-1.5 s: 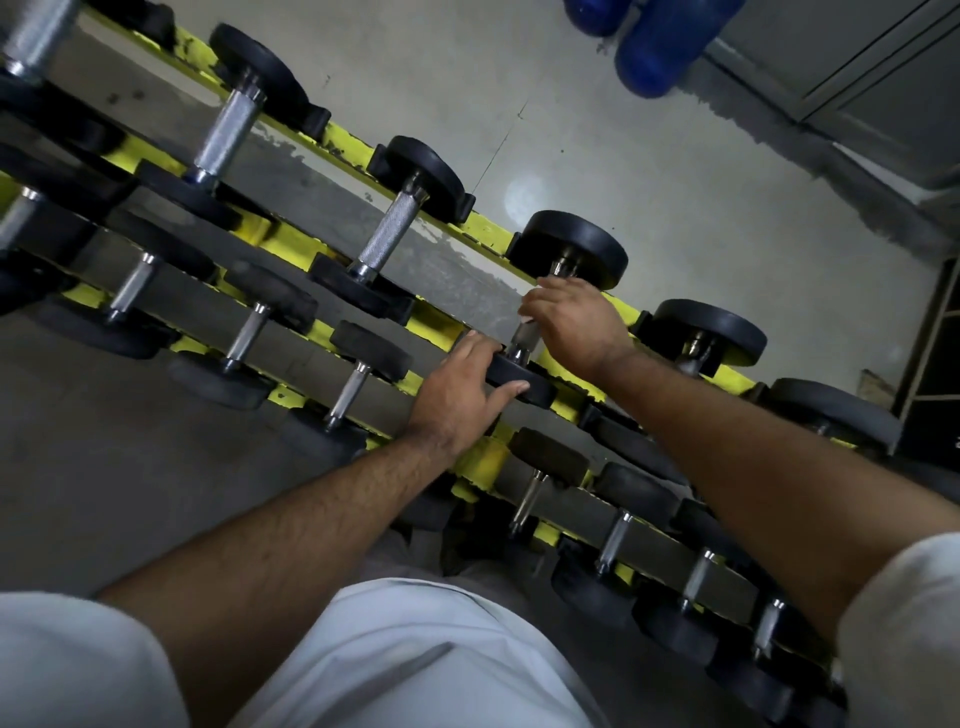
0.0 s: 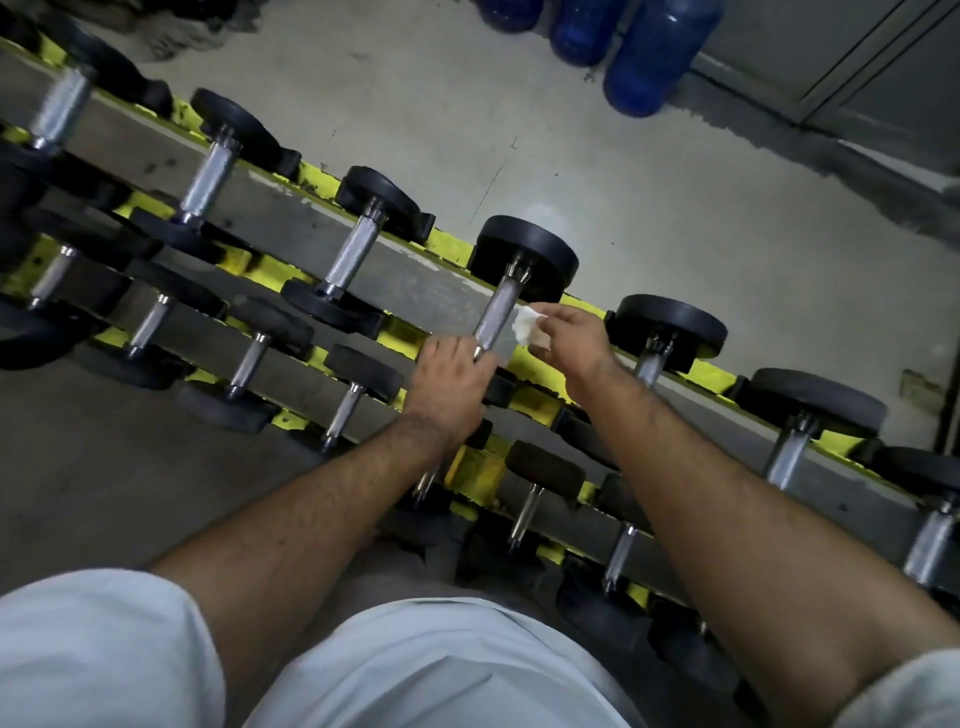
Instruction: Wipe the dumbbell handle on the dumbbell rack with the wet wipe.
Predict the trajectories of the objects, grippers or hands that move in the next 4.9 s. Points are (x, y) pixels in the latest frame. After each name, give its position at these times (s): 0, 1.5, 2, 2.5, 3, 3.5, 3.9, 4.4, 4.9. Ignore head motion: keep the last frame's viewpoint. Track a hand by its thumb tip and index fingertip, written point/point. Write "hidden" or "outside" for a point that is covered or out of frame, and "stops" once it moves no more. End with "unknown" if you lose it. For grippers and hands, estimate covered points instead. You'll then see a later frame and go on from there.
white wet wipe: (526, 324) (487, 306) (501, 286) (502, 288) (491, 303) (480, 317) hidden hidden hidden
left hand: (480, 399)/(484, 364) (511, 392)/(477, 363) (496, 385)/(470, 358) (499, 384)/(470, 358) (474, 370)/(453, 346) (484, 370)/(459, 348) (485, 371)/(456, 342) stops
right hand: (540, 325)/(528, 312) (494, 352)/(485, 315) (503, 333)/(494, 294) (493, 342)/(494, 298) (495, 340)/(482, 311) (494, 346)/(478, 330) (488, 341)/(483, 315) (485, 318)/(493, 295) (487, 337)/(487, 324)

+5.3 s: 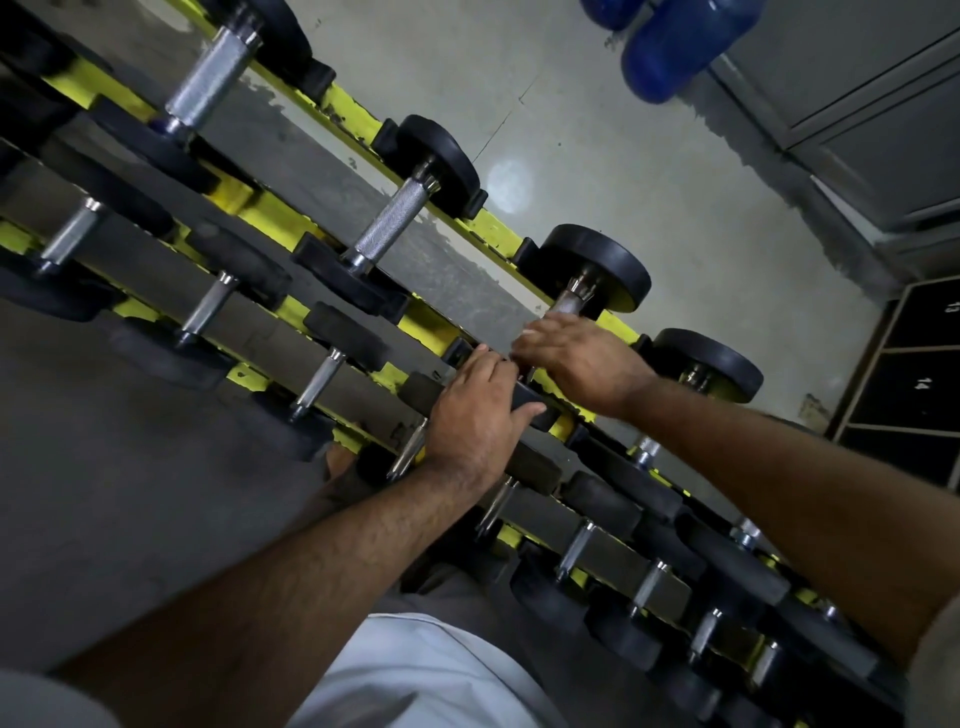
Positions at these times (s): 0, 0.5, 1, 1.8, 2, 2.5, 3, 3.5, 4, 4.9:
white wet wipe: hidden hidden hidden (583, 363) (615, 399) (673, 473) (734, 485) (710, 432) (667, 409) (682, 402)
black dumbbell with chrome handle: (555, 323) (547, 322) (543, 318) (537, 314) (551, 323) stops
black dumbbell with chrome handle: (669, 416) (669, 416) (669, 416) (669, 416) (669, 416) (669, 416) (669, 420) (632, 401) stops
left hand: (544, 399)/(512, 358) (538, 395)/(511, 353) (544, 412)/(524, 367) (549, 421)/(539, 390) (584, 444)/(576, 428) (621, 514)/(623, 486) (699, 538)/(685, 511) (684, 505)/(650, 466) stops
right hand: (538, 363)/(517, 350) (557, 345)/(542, 296) (548, 358)/(519, 335) (599, 361)/(581, 348) (626, 394)/(620, 394) (671, 492)/(673, 470) (734, 484)/(731, 470) (728, 439)/(714, 418) (680, 420)/(664, 407) (665, 453)/(665, 412)

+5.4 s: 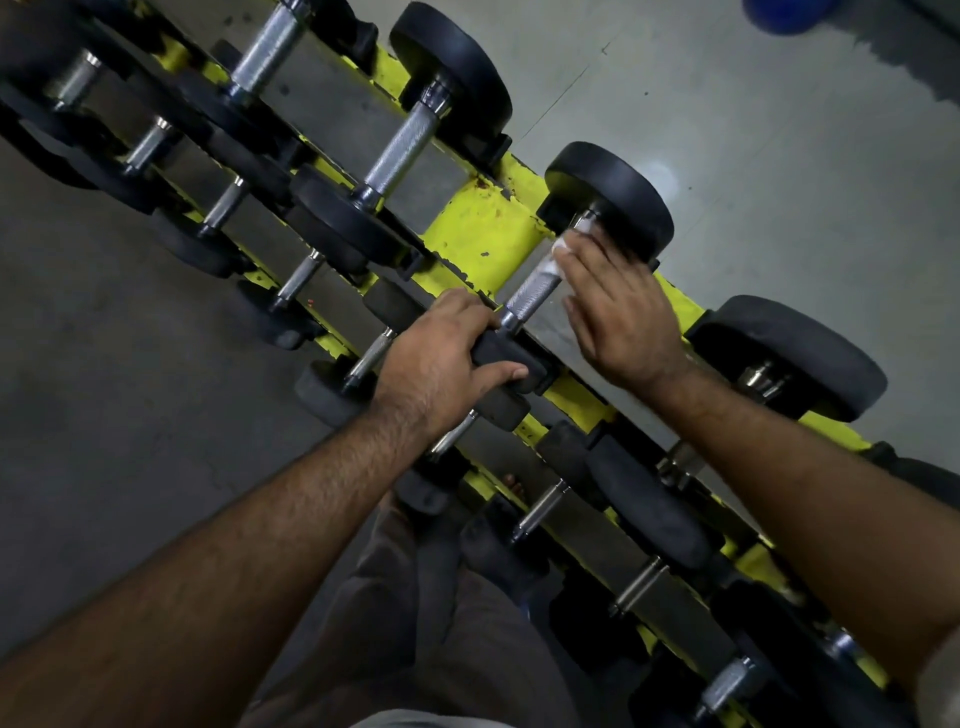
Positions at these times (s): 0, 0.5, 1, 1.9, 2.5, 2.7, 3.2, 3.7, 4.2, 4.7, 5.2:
white wet wipe: (566, 245) (527, 268) (517, 280) (543, 267) (577, 236) (578, 233) (547, 267) (518, 298) (530, 284) (543, 269) (531, 272)
black dumbbell with chrome handle: (542, 278) (546, 272) (549, 276) (556, 284) (559, 297) (560, 299) (563, 298) (573, 288) (565, 297) stops
left hand: (525, 368)/(494, 327) (527, 367)/(493, 328) (528, 371)/(496, 328) (531, 385)/(505, 338) (509, 376)/(491, 328) (514, 374)/(491, 326) (521, 373)/(497, 324) (520, 374)/(495, 324) (517, 371)/(493, 327) (510, 367)/(496, 325) (501, 363)/(490, 317)
right hand: (571, 292)/(572, 238) (537, 321)/(523, 276) (531, 342)/(509, 299) (563, 296)/(549, 260) (574, 292)/(569, 256) (569, 293)/(566, 257) (571, 295)/(558, 272) (520, 353)/(513, 333) (552, 296)/(551, 280) (536, 307)/(544, 284) (529, 306)/(536, 285)

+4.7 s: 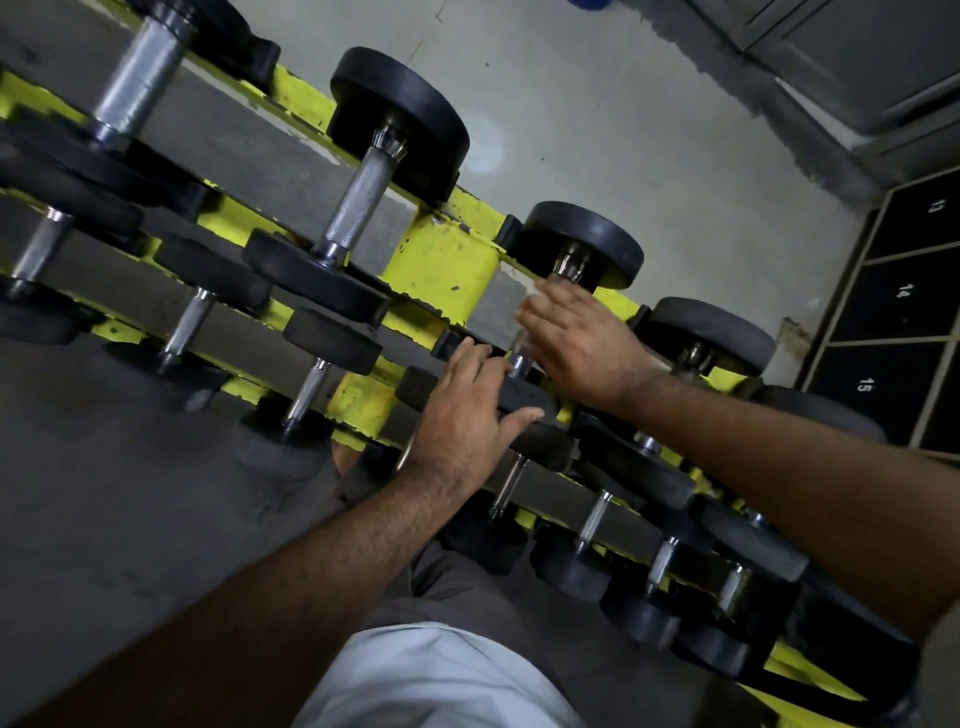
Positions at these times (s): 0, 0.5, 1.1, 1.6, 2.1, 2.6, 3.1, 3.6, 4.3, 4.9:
white wet wipe: (526, 302) (524, 309) (521, 320) (552, 347) (578, 345) (565, 295) (554, 271) stops
left hand: (538, 404)/(503, 363) (531, 402)/(493, 356) (520, 406)/(480, 345) (487, 407)/(480, 358) (475, 385)/(496, 357) (532, 420)/(513, 366) (519, 424)/(503, 377) (518, 426)/(501, 378) (523, 423)/(502, 374) (539, 416)/(505, 367)
right hand: (532, 339)/(526, 313) (529, 341)/(522, 317) (537, 326)/(515, 309) (557, 342)/(549, 333) (590, 353)/(581, 328) (576, 303)/(565, 284) (560, 321)/(538, 295) (561, 320)/(547, 281) (552, 323)/(533, 298) (565, 320)/(544, 284)

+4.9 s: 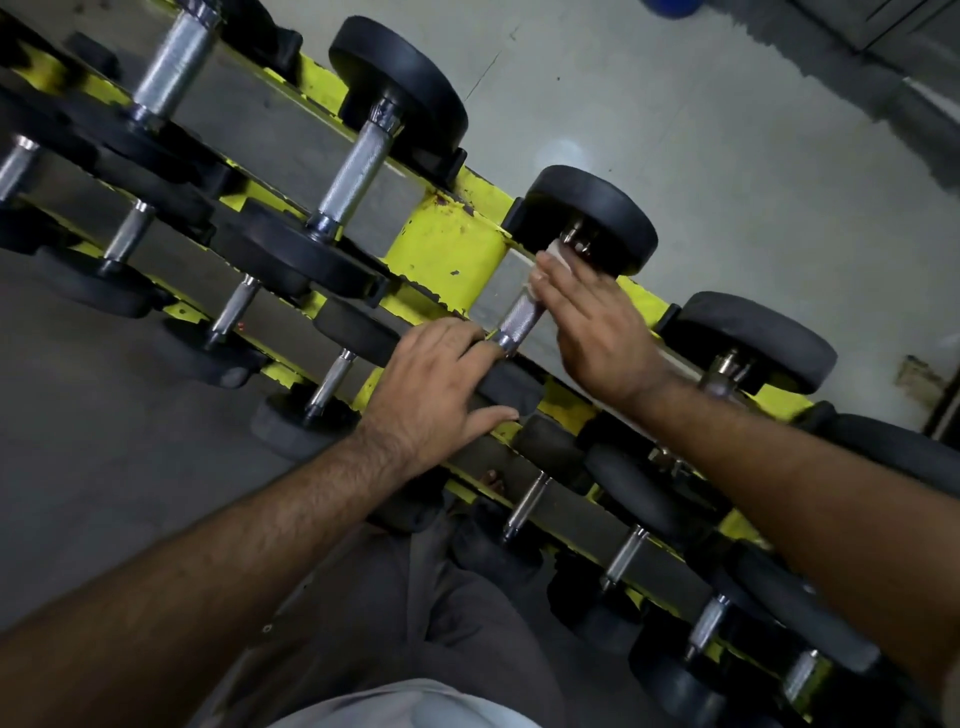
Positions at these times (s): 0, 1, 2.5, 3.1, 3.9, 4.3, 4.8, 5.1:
white wet wipe: (552, 252) (509, 300) (530, 265) (537, 274) (516, 352) (636, 406) (751, 481) (756, 465)
left hand: (517, 409)/(488, 354) (483, 372)/(480, 343) (481, 370)/(477, 346) (514, 387)/(491, 349) (511, 389)/(485, 360) (555, 428)/(537, 394) (715, 547)/(691, 495) (748, 551)/(689, 491)
right hand: (564, 308)/(542, 267) (523, 352)/(498, 324) (537, 311)/(522, 288) (550, 324)/(522, 285) (540, 358)/(513, 338) (648, 412)/(632, 400) (752, 477)/(744, 477) (776, 477)/(749, 448)

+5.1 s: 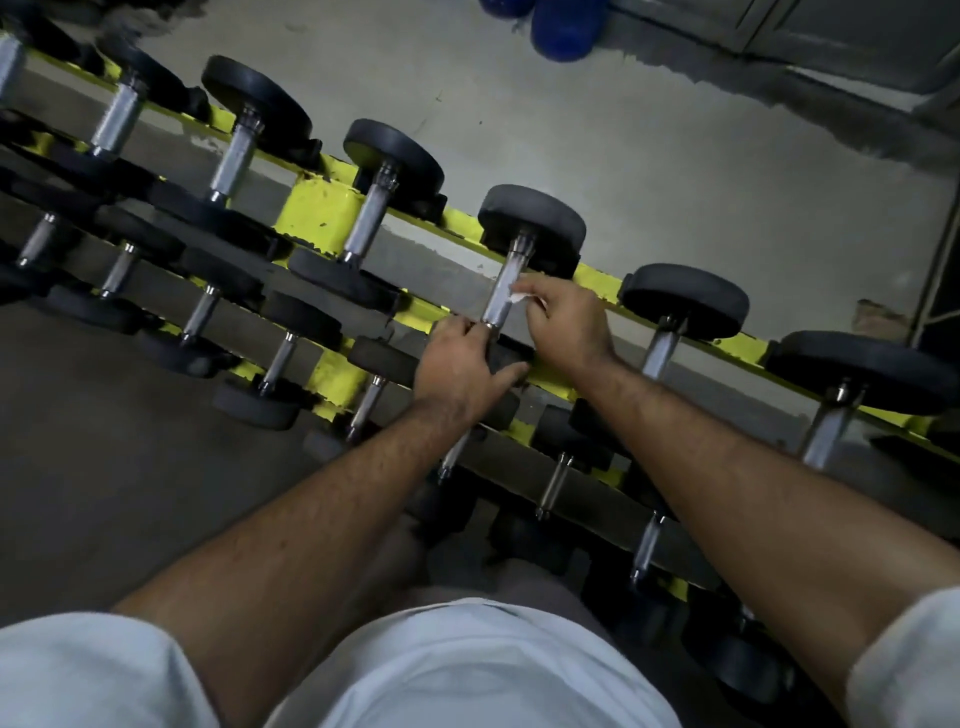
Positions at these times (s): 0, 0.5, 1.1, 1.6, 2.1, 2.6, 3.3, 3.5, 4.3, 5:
white wet wipe: (521, 296) (501, 257) (502, 266) (499, 270) (487, 305) (495, 274) stops
left hand: (526, 363)/(487, 334) (502, 350)/(475, 331) (505, 348)/(479, 333) (508, 350)/(480, 333) (509, 352)/(481, 334) (511, 354)/(481, 330) (480, 339)/(465, 326) (478, 344)/(464, 326) (492, 350)/(472, 325) (487, 347)/(468, 324)
right hand: (534, 300)/(515, 285) (522, 286)/(497, 266) (516, 310)/(499, 274) (530, 301)/(499, 271) (519, 344)/(484, 323) (511, 319)/(487, 297) (505, 302)/(490, 283) (498, 310)/(492, 281) (488, 306)/(500, 298) (511, 298)/(498, 299)

